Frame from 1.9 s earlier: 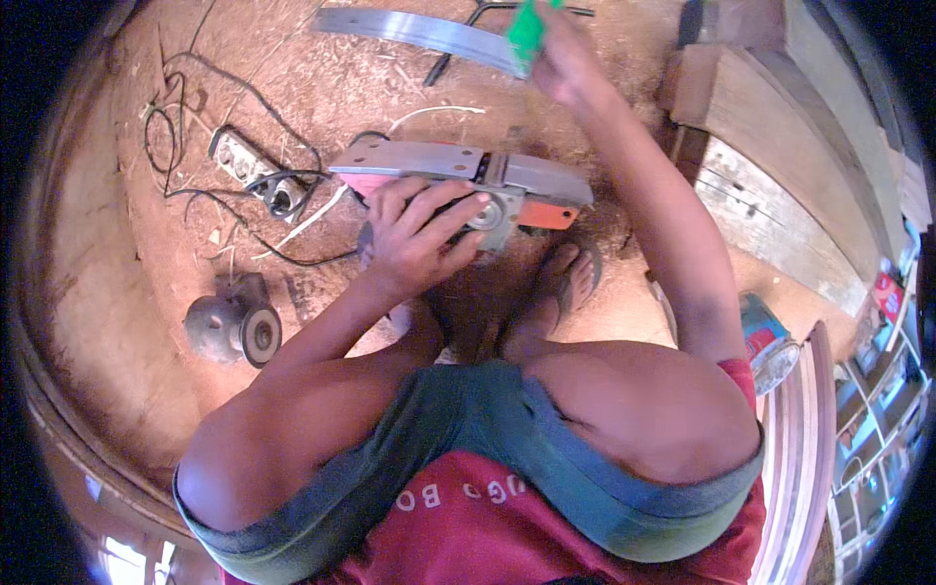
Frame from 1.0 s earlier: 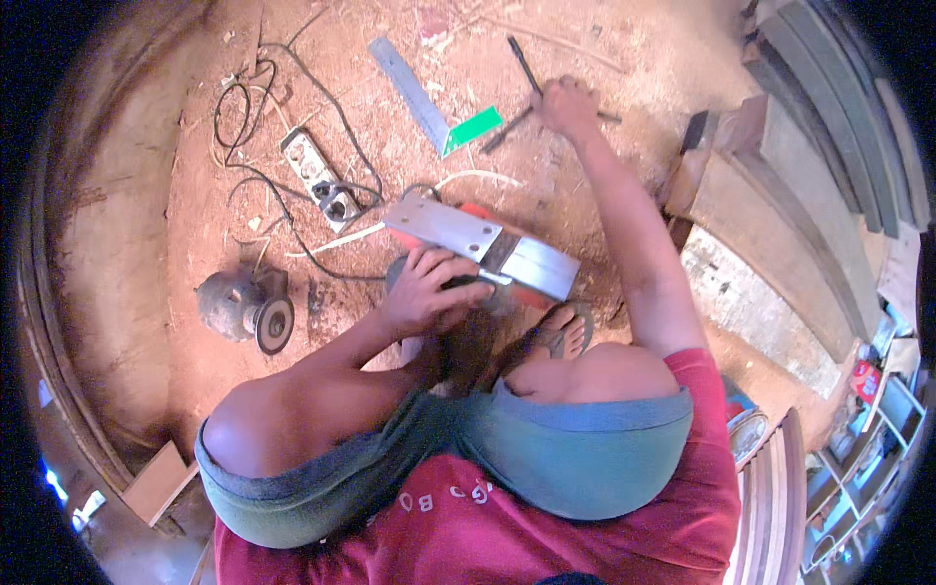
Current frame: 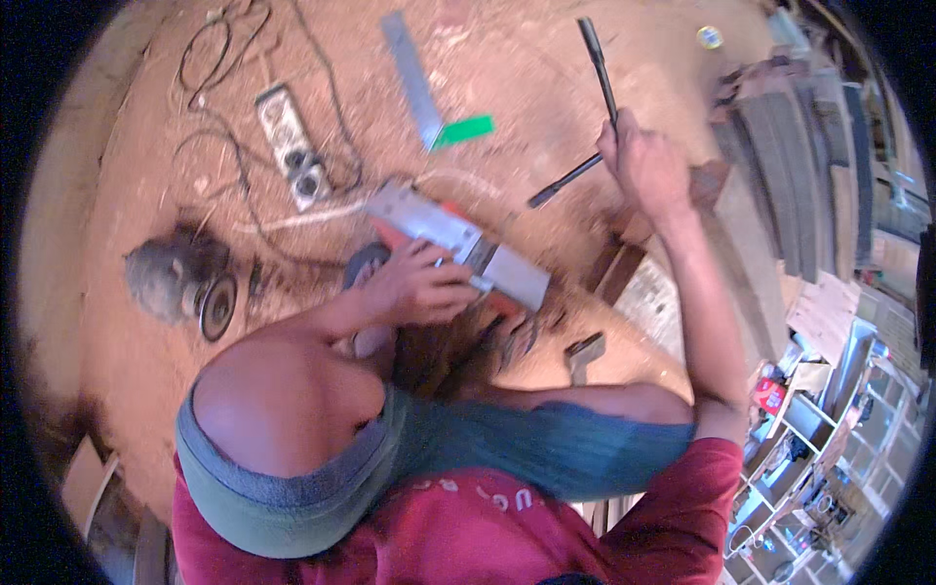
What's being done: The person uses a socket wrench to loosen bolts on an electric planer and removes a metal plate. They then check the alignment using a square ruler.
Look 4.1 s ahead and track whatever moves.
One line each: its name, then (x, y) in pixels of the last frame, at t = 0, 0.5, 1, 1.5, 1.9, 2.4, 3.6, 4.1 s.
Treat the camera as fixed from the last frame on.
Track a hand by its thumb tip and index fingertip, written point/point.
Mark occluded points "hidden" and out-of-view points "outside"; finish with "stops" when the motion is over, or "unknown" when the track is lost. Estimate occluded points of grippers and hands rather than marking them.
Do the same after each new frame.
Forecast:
black Y-shaped socket wrench: (620, 146) (520, 183) (510, 186) (508, 187) (505, 186) (505, 191) (482, 231) (523, 221)
orange and silver electric planer: (459, 252) (470, 262) (470, 262) (470, 262) (470, 262) (470, 262) (456, 299) (479, 295)
left hand: (454, 307)/(466, 296) (417, 109)/(439, 110) (451, 96)/(467, 109) (451, 95)/(469, 104) (455, 97)/(467, 105) (446, 81)/(462, 97) (400, 134)/(409, 152) (438, 317)/(484, 255)
right hand: (604, 125)/(619, 134) (514, 178)/(531, 181) (512, 204)/(512, 200) (513, 199)/(518, 195) (570, 203)/(581, 204) (568, 199)/(572, 205) (538, 231)/(545, 212) (569, 221)/(578, 203)

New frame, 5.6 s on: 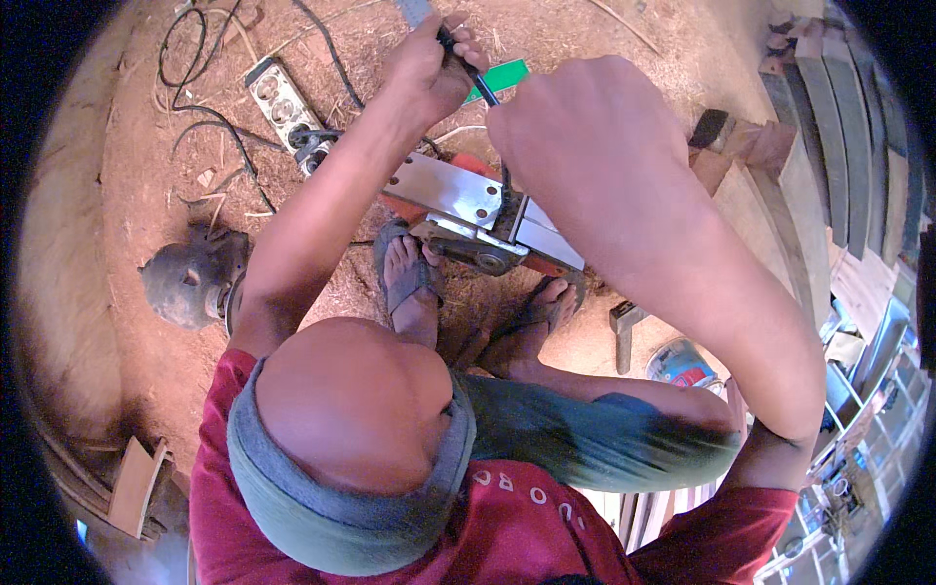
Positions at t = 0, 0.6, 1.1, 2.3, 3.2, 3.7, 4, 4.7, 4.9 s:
black Y-shaped socket wrench: (506, 123) (524, 124) (531, 130) (545, 107) (539, 119) (539, 122) (539, 118) (538, 107) (536, 108)
left hand: (432, 13)/(451, 25) (420, 20)/(435, 27) (412, 25)/(434, 46) (451, 1)/(470, 13) (480, 0)/(503, 11) (508, 8)/(525, 25) (452, 20)/(480, 30) (537, 149)/(543, 130) (497, 182)/(498, 169)
right hand: (546, 142)/(549, 143) (567, 128)/(605, 125) (599, 149)/(625, 138) (611, 128)/(616, 108) (601, 153)/(612, 150) (571, 156)/(575, 155) (618, 141)/(610, 130) (508, 132)/(518, 123) (510, 129)/(519, 123)

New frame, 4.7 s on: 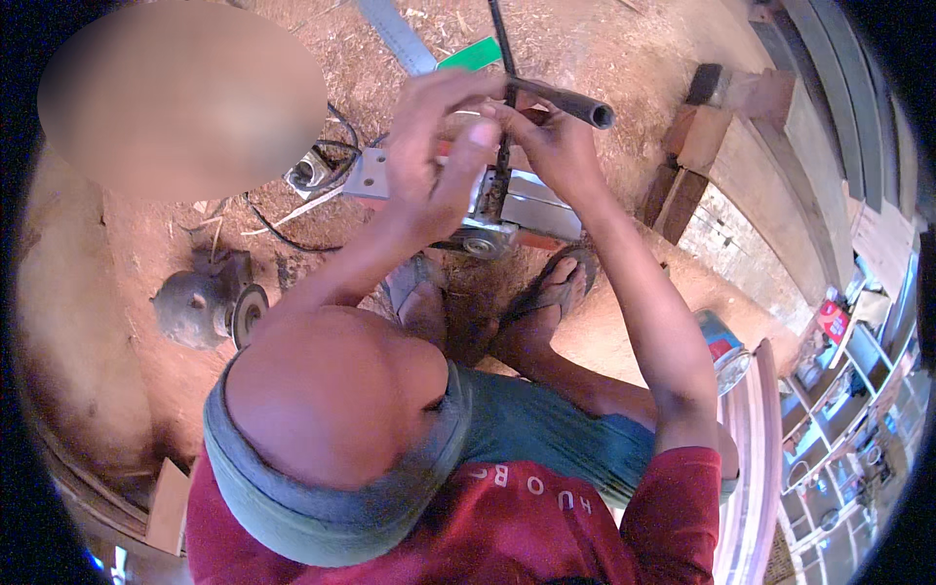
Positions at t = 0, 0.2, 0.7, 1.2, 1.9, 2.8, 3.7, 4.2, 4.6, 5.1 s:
black Y-shaped socket wrench: (512, 82) (516, 88) (508, 101) (495, 95) (504, 94) (521, 87) (519, 82) (513, 84) (516, 82) (525, 77)
left hand: (500, 125)/(507, 104) (481, 167)/(480, 153) (493, 181)/(497, 167) (512, 162)/(504, 130) (515, 155)/(507, 149) (519, 145)/(517, 133) (512, 140)/(508, 129) (514, 147)/(512, 134) (512, 144)/(510, 126) (516, 145)/(518, 135)
right hand: (484, 113)/(495, 102) (484, 110)/(496, 102) (480, 128)/(485, 118) (487, 129)/(477, 108) (506, 116)/(482, 108) (518, 110)/(494, 99) (511, 113)/(488, 111) (510, 114)/(490, 108) (511, 111)/(494, 111) (515, 110)/(500, 114)

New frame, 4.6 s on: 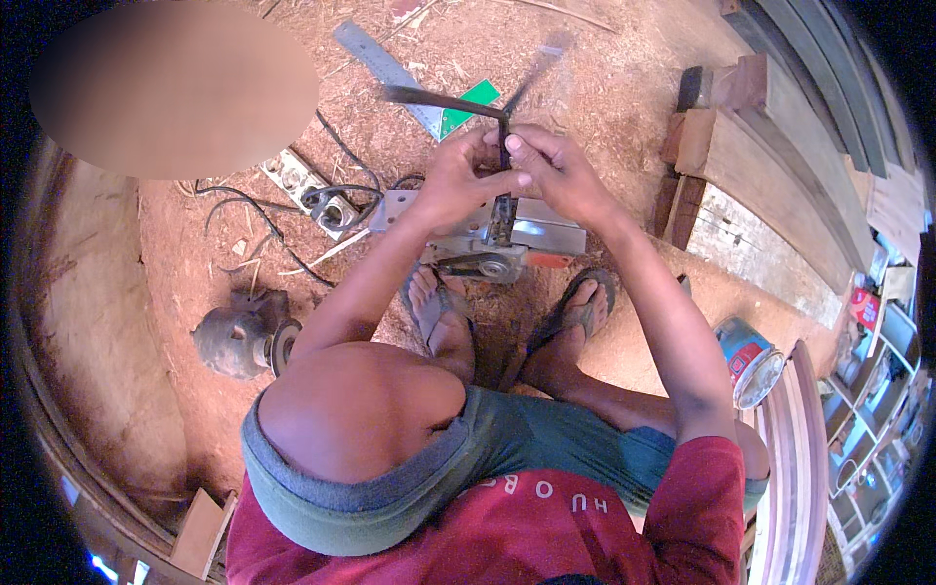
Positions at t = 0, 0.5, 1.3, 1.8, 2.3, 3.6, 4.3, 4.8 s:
black Y-shaped socket wrench: (503, 116) (508, 110) (517, 95) (517, 72) (505, 71) stops
left hand: (514, 174)/(512, 158) (518, 174)/(518, 165) (509, 220)/(510, 199) (501, 274)/(509, 256) (510, 279)/(493, 261) stops
right hand: (507, 143)/(494, 146) (510, 141)/(500, 148) (510, 135)/(500, 128) (536, 98)/(526, 83) (526, 216)/(498, 213) (503, 236)/(505, 226) (531, 227)/(510, 228) (550, 226)/(526, 216)

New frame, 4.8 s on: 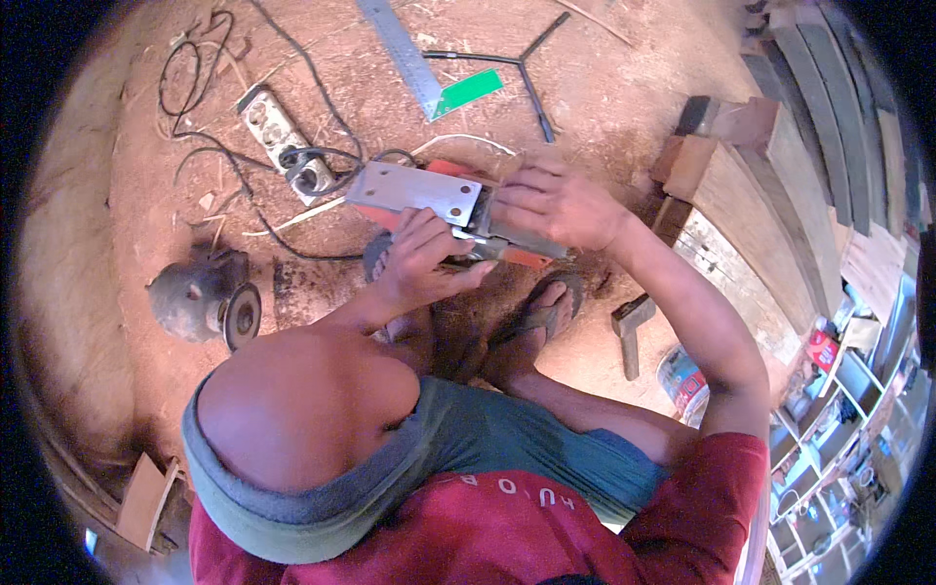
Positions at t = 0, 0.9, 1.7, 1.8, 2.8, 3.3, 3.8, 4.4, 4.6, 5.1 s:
black Y-shaped socket wrench: (521, 61) (521, 61) (604, 51) (623, 59) (478, 131) (495, 135) (492, 131) (463, 115) (466, 117) (520, 93)
small dark metal plate: (487, 205) (666, 177) hidden hidden hidden hidden hidden hidden hidden hidden
left hand: (486, 267)/(468, 252) (440, 181)/(448, 165) (468, 284)/(477, 259) (470, 282)/(472, 259) (461, 215)/(436, 198) outside/(457, 13) (370, 28)/(392, 53) (565, 99)/(578, 69) (435, 88)/(451, 21) (313, 60)/(339, 41)
right hand: (530, 223)/(506, 210) (673, 164)/(675, 144) (591, 44)/(594, 27) (606, 49)/(614, 31) (477, 128)/(483, 105) (575, 162)/(586, 160) (559, 144)/(578, 131) (475, 160)/(476, 127) (472, 155)/(472, 139) (498, 120)/(491, 112)

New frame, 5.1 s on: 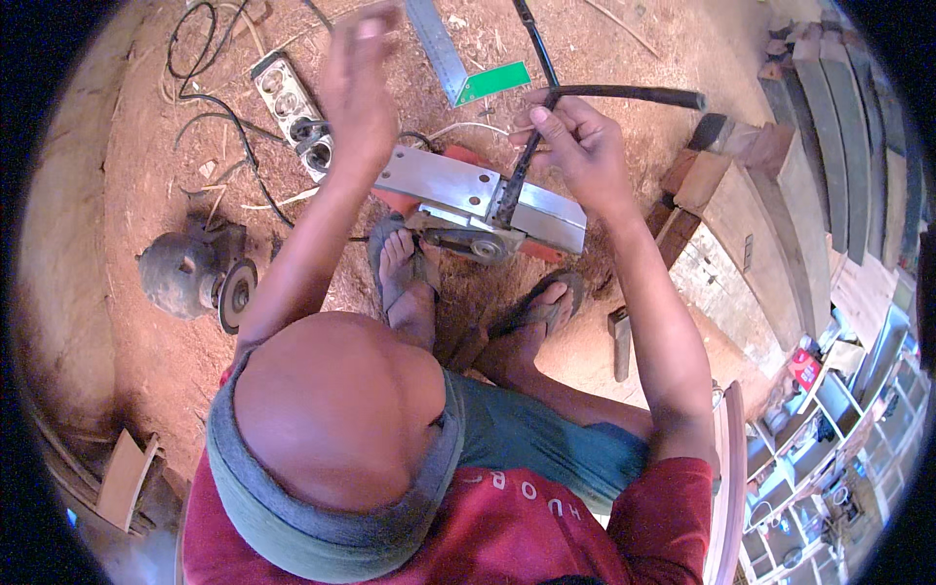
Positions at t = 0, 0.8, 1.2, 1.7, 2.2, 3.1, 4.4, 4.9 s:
black Y-shaped socket wrench: (557, 92) (578, 123) (562, 108) (547, 95) (526, 93) (545, 116) (541, 118) (509, 104)
left hand: (354, 27)/(379, 12) (521, 2)/(539, 10) outside/(480, 6) (448, 42)/(486, 63) (575, 74)/(605, 33) (488, 4)/outside (486, 8)/(514, 33) (534, 118)/(561, 81)
right hand: (531, 115)/(521, 105) (676, 104)/(640, 100) (617, 124)/(631, 124) (597, 102)/(595, 76) (507, 139)/(514, 115) (531, 135)/(518, 143) (592, 160)/(614, 156) (539, 149)/(533, 116)

